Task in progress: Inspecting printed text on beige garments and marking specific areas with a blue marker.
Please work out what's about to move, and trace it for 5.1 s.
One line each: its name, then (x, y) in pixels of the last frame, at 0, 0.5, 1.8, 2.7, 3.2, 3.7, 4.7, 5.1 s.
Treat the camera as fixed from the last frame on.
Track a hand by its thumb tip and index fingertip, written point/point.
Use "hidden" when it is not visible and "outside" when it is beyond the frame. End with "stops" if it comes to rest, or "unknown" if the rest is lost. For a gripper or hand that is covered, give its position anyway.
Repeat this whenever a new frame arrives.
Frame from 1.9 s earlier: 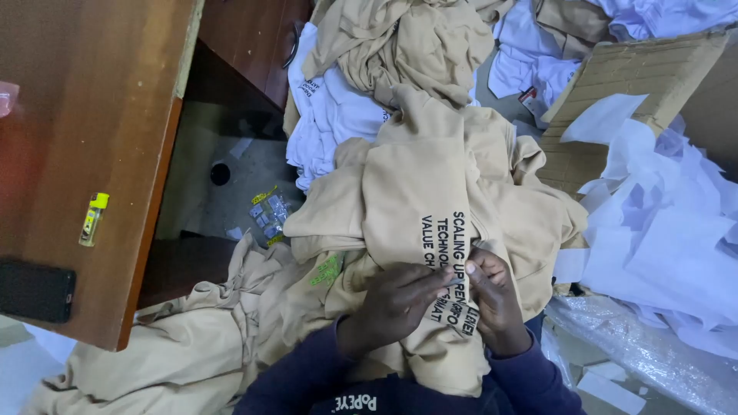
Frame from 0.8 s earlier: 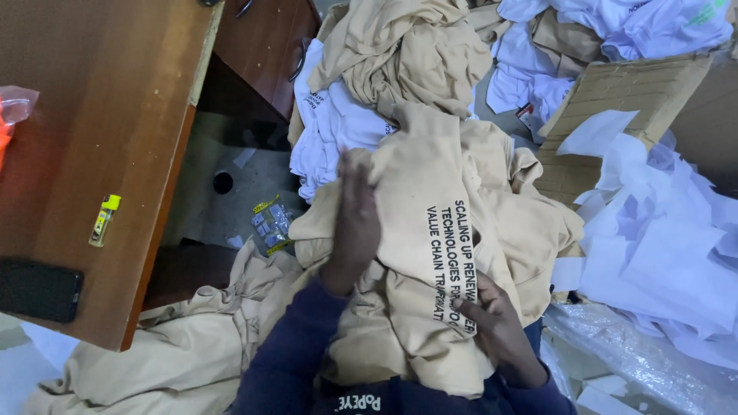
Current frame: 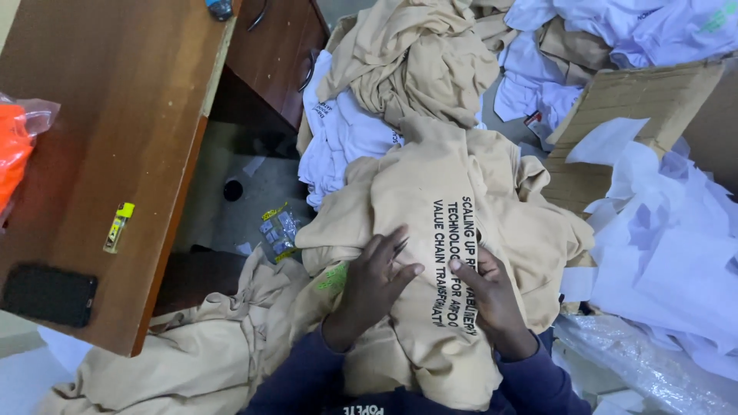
small metal thread snips: (400, 246) (428, 262) (433, 258) (435, 339) (409, 292) (403, 314) (452, 322) (451, 323)
left hand: (421, 266)/(415, 232) (426, 270)/(433, 247) (426, 264)/(433, 258) (448, 351)/(460, 319) (419, 291)/(422, 255) (433, 346)/(468, 330) (446, 329)/(454, 305) (443, 330)/(451, 306)
right hand: (448, 255)/(447, 252) (454, 250)/(452, 247) (454, 252)/(455, 254) (470, 282)/(466, 236) (506, 253)/(460, 229) (516, 253)/(453, 233) (479, 301)/(471, 329) (481, 301)/(460, 312)

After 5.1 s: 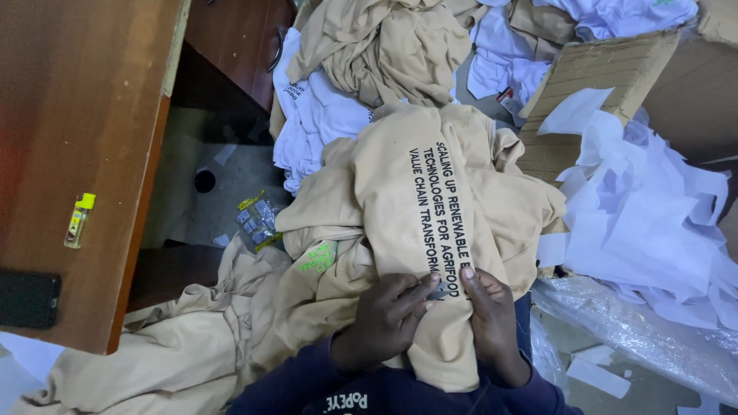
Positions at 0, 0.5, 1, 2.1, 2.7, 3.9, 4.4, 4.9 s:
beige shirt with black text and oval logo: (424, 225) (424, 225) (423, 226) (424, 226) (426, 208) (420, 176) stops
small metal thread snips: (437, 294) (435, 294) (436, 295) (404, 323) hidden (410, 200) (411, 199) (426, 193)
left hand: (430, 302)/(436, 277) (429, 295)/(437, 275) (429, 308)/(438, 282) (426, 331)/(447, 320) (419, 276)/(450, 255) (409, 208)/(414, 186) (411, 205)/(417, 184) (421, 211)/(425, 181)
right hand: (465, 270)/(444, 283) (461, 272)/(456, 301) (461, 271)/(450, 281) (435, 302)/(437, 314) (480, 211)/(461, 207) (438, 175)/(435, 173) (438, 178)/(434, 174) (457, 183)/(433, 193)

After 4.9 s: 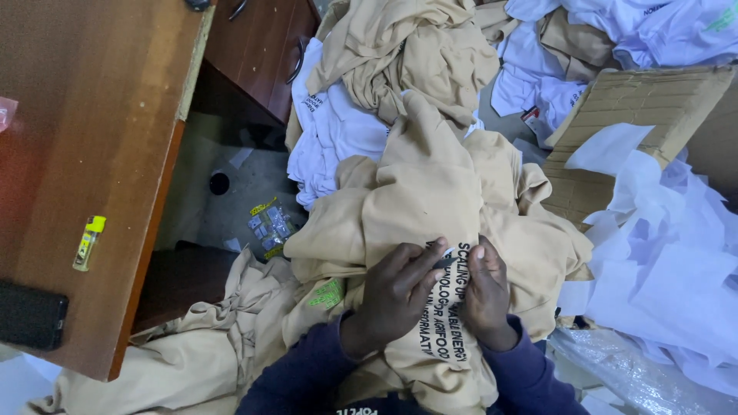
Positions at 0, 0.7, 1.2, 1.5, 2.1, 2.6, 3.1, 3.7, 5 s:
beige shirt with black text and oval logo: (438, 228) (438, 232) (436, 230) (438, 231) (437, 231) (438, 231) (440, 241) (438, 281) (441, 291)
left hand: (437, 270)/(444, 242) (439, 273)/(448, 242) (443, 273)/(451, 245) (442, 273)/(452, 245) (440, 270)/(452, 243) (441, 271)/(453, 245) (427, 299)/(436, 271) (384, 232)/(388, 198) (411, 365)/(432, 359)
right hand: (478, 245)/(451, 250) (478, 248)/(451, 230) (479, 247)/(455, 236) (482, 247)/(456, 238) (481, 245)/(457, 231) (480, 245)/(456, 237) (427, 294)/(427, 260) (423, 361)/(432, 362) (478, 308)/(458, 287)

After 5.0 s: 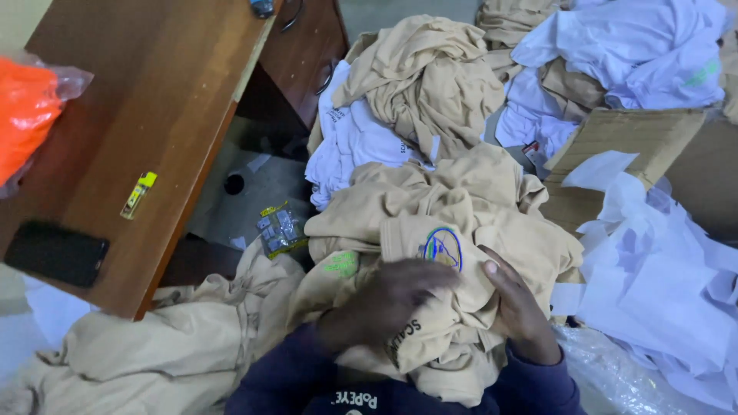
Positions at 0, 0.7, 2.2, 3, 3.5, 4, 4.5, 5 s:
small metal thread snips: hidden (398, 259) (435, 235) (431, 234) (430, 237) (432, 240) (428, 239) (424, 236)
left hand: (426, 292)/(444, 290) (412, 255)/(418, 221) (428, 242)/(440, 220) (430, 240)/(438, 222) (426, 241)/(436, 222) (422, 244)/(435, 227) (424, 241)/(438, 226) (422, 242)/(424, 219)
right hand: (482, 265)/(464, 253) (448, 272)/(445, 252) (454, 268)/(447, 238) (462, 245)/(469, 247) (458, 248)/(468, 253) (457, 253)/(471, 259) (460, 256)/(475, 265) (469, 273)/(467, 249)

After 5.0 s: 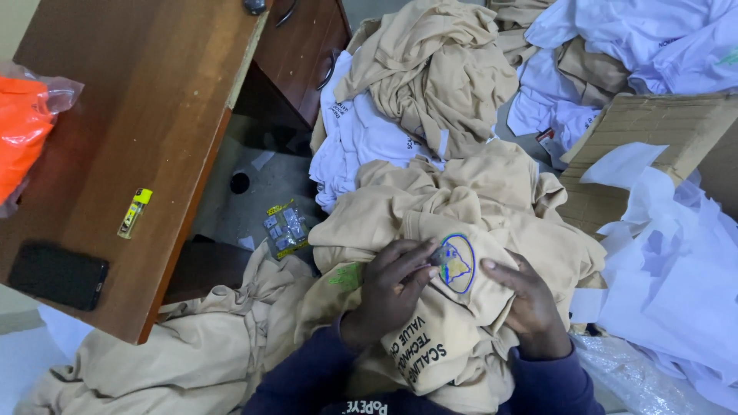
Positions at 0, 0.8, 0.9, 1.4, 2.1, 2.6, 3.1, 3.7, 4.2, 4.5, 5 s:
left hand: (433, 265)/(435, 240) (439, 264)/(440, 243) (438, 261)/(441, 242) (433, 269)/(434, 247) (433, 265)/(441, 249) (434, 263)/(439, 245) (421, 262)/(435, 246) (422, 260)/(437, 241) (420, 258)/(435, 242) stops
right hand: (484, 289)/(482, 264) (484, 270)/(460, 253) (487, 270)/(466, 255) (489, 265)/(466, 250) (484, 265)/(461, 246) (487, 267)/(465, 248) (495, 262)/(475, 251) (496, 262)/(475, 252) (496, 262)/(474, 251) (495, 260)/(470, 253) (488, 264)/(466, 251)

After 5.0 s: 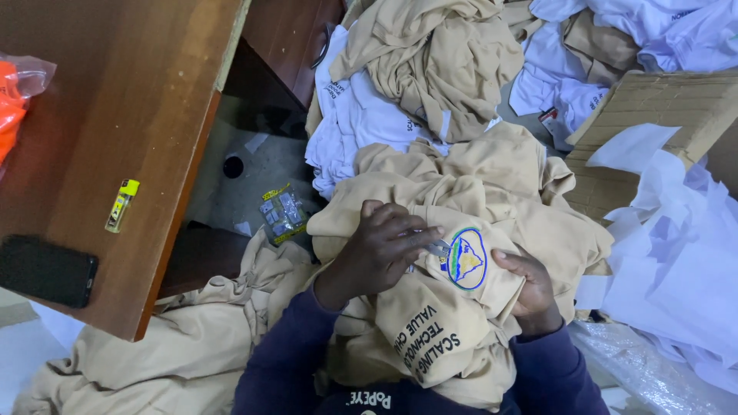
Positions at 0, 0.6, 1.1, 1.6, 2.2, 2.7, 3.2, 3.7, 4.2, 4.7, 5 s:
left hand: (422, 250)/(441, 236) (421, 249)/(441, 236) (428, 249)/(442, 230) (426, 249)/(440, 241) (427, 270)/(433, 245) (426, 265)/(432, 242) (426, 267)/(434, 245) (423, 261)/(431, 243) (422, 260)/(431, 243) (424, 266)/(431, 247) (420, 260)/(426, 239)

